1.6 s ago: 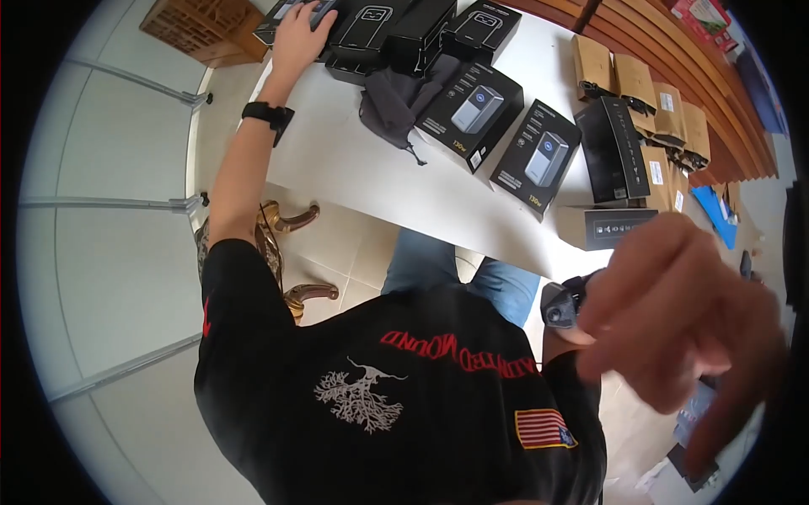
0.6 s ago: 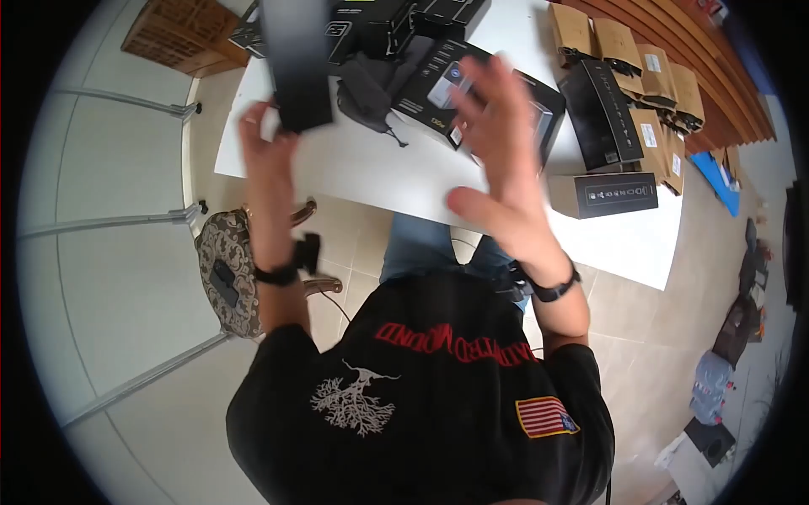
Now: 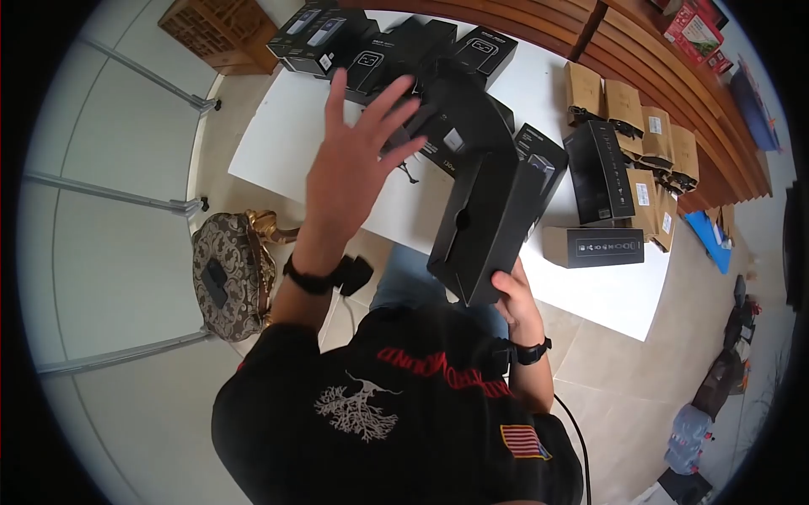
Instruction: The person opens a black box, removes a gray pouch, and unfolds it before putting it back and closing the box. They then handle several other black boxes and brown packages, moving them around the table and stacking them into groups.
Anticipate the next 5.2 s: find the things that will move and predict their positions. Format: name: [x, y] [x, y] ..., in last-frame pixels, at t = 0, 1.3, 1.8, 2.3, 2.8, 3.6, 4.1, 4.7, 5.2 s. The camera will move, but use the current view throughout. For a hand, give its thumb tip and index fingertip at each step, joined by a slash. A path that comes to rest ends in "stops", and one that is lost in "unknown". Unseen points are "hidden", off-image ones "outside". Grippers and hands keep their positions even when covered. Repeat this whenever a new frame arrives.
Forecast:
black inner box with robot face: [487, 225] [515, 181] [529, 177] [524, 168] [530, 164] stops
gray drawstring pouch: hidden [388, 111] [386, 120] [375, 143] [482, 179] [435, 200] [420, 182] [445, 184] [477, 235]
left hand: [392, 150]/[365, 82] [416, 136]/[414, 91] [354, 115]/[361, 105] [316, 123]/[338, 105] [426, 185]/[413, 117] [421, 211]/[421, 184] [417, 201]/[415, 171] [430, 201]/[428, 174] [460, 232]/[459, 203]
right hand: [491, 275]/[489, 231] [546, 202]/[571, 153] [576, 208]/[586, 176] [560, 185]/[569, 156] [499, 215]/[505, 184] [528, 302]/[525, 301] [528, 489]/[529, 471] [545, 454]/[557, 432] [505, 238]/[514, 204]

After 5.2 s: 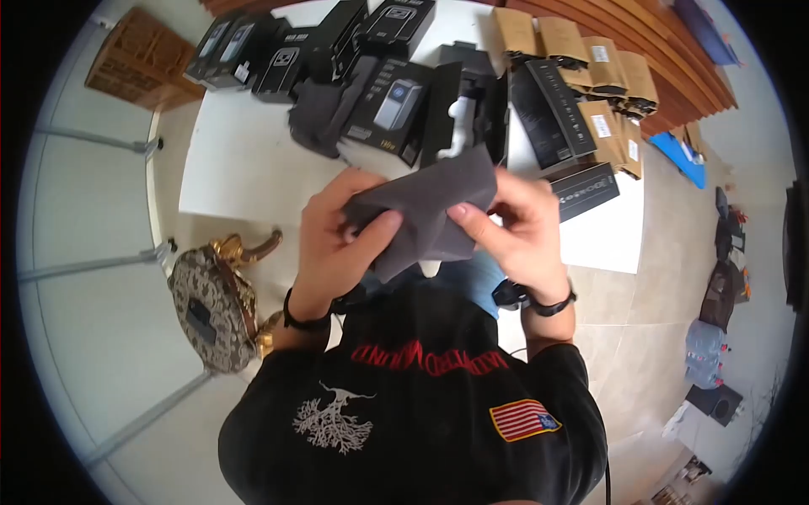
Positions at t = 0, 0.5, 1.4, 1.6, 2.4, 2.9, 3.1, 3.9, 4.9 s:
gray drawstring pouch: [423, 212] [447, 236] [443, 226] [446, 230] [463, 228] [449, 219] [457, 225] [476, 215] hidden
left hand: [399, 217]/[391, 186] [386, 211]/[396, 205] [411, 218]/[413, 200] [421, 214]/[426, 192] [434, 226]/[440, 205] [441, 221]/[444, 200] [442, 223]/[446, 193] [444, 214]/[450, 205] [423, 164]/[416, 118]
right hand: [450, 211]/[452, 171] [496, 239]/[482, 182] [462, 237]/[458, 203] [474, 238]/[459, 215] [487, 231]/[479, 200] [483, 232]/[473, 211] [486, 218]/[476, 195] [490, 218]/[489, 183] [460, 152]/[456, 130]

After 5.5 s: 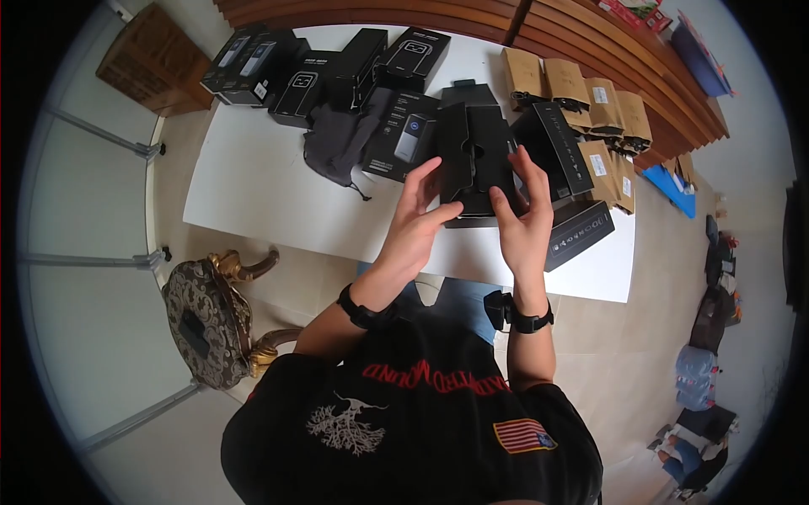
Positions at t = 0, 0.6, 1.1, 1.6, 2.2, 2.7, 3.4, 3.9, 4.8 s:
black inner box with robot face: [475, 162] [454, 221] [397, 211] [425, 193] [565, 182] [574, 181] [573, 179] [503, 189] [535, 176]
black 130W box sleeve: [517, 181] [517, 181] [517, 181] [517, 181] [493, 162] [496, 148] [494, 158] [420, 184] [460, 197]
left hand: [457, 205]/[443, 161] [435, 273]/[410, 202] [374, 223]/[363, 187] [355, 211]/[368, 176] [496, 212]/[455, 153] [463, 198]/[440, 147] [423, 200]/[430, 145] [412, 167]/[424, 141] [438, 215]/[430, 165]
right hand: [498, 191]/[521, 147] [478, 221]/[518, 148] [427, 284]/[428, 214] [440, 260]/[470, 187] [564, 249]/[569, 213] [578, 254]/[575, 217] [583, 267]/[572, 223] [553, 259]/[530, 211] [577, 235]/[556, 198]

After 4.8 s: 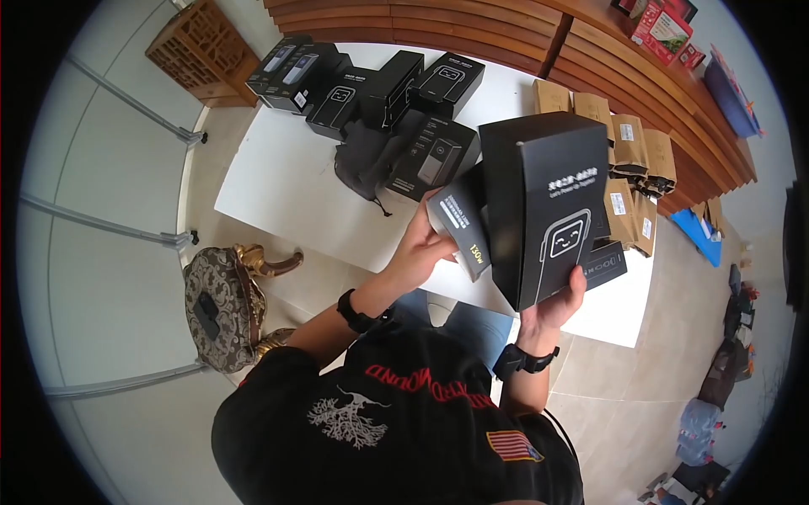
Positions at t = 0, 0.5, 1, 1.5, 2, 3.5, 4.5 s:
black inner box with robot face: [546, 208] [531, 218] [528, 242] [515, 265] hidden hidden hidden
black 130W box sleeve: [465, 221] [455, 227] [427, 137] [440, 141] [518, 216] [503, 199] [372, 161]
black inner box with robot face: [339, 102] [339, 102] [339, 102] [339, 102] [339, 102] [339, 102] [289, 192]
left hand: [448, 237]/[445, 189] [445, 211]/[454, 192] [407, 146]/[435, 138] [418, 151]/[421, 139] [500, 221]/[481, 183] [331, 130]/[325, 125] [282, 221]/[267, 219]
right hand: [580, 271]/[564, 232] [583, 268]/[564, 229] [519, 303]/[558, 266] [542, 310]/[556, 263] [600, 287]/[610, 247] [536, 253]/[528, 230] [415, 208]/[406, 196]

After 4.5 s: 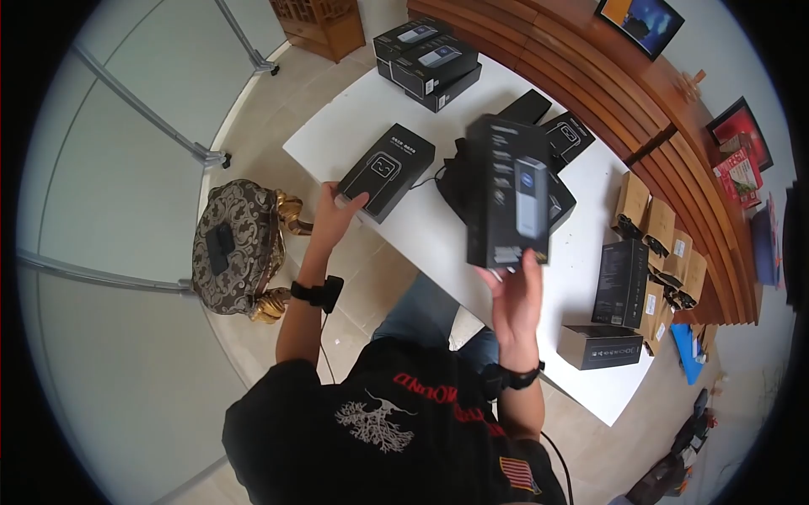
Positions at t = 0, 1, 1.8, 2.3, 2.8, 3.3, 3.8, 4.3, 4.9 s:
black 130W box sleeve: [509, 192] [460, 111] [474, 104] [483, 98] stops
black inner box with robot face: [386, 170] [368, 177] [368, 172] [368, 172] [368, 172] [368, 172] [387, 212] [532, 251] [569, 285]
left hand: [366, 195]/[344, 185] [344, 204]/[329, 199] [439, 103]/[443, 108] [428, 81]/[428, 83] [453, 104]/[452, 107] [367, 137]/[334, 104] [367, 236]/[351, 224] [486, 304]/[474, 232] [517, 344]/[536, 276]
right hand: [531, 252]/[519, 234] [419, 148]/[430, 135] [448, 137]/[473, 121] [447, 129]/[479, 119] [446, 139]/[477, 120] [445, 180]/[462, 142] [438, 285]/[458, 232] [482, 304]/[551, 274] [515, 335]/[577, 318]

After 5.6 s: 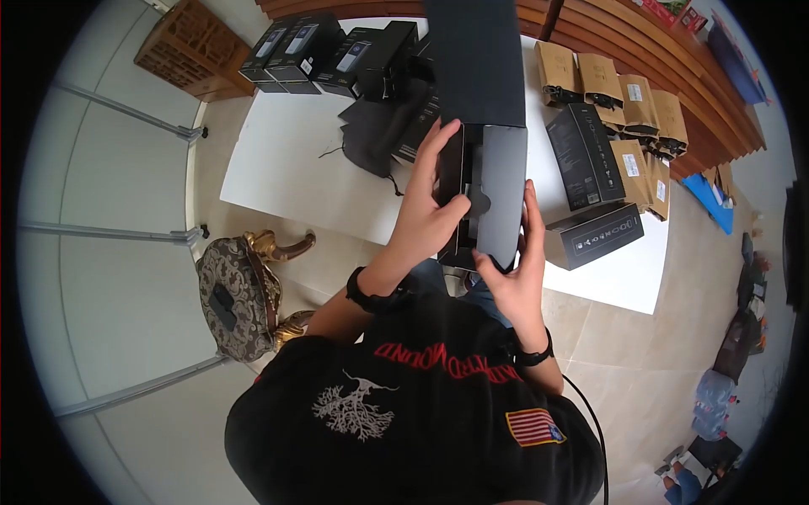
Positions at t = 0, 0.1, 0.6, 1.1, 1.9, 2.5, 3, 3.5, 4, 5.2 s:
black inner box with robot face: [483, 192] [494, 189] [565, 187] [577, 182] [553, 171] [551, 172] [543, 177] [534, 181] [520, 180] [514, 174]
gray drawstring pouch: [369, 136] [369, 136] [369, 136] [369, 126] [327, 157] [338, 162] [342, 157] [350, 156] [343, 148] [491, 171]
left hand: [462, 197]/[454, 123] [459, 198]/[450, 121] [444, 151]/[443, 118] [367, 145]/[367, 129] [327, 205]/[327, 190] [359, 192]/[353, 180] [352, 183]/[351, 173] [348, 165]/[344, 155] [335, 148]/[335, 136] [491, 178]/[471, 140]
right hand: [478, 255]/[529, 190] [491, 250]/[534, 188] [600, 242]/[591, 212] [610, 250]/[602, 215] [587, 230]/[576, 204] [587, 223]/[578, 199] [577, 221]/[571, 201] [572, 221]/[568, 202] [561, 217]/[555, 197] [531, 215]/[531, 193]

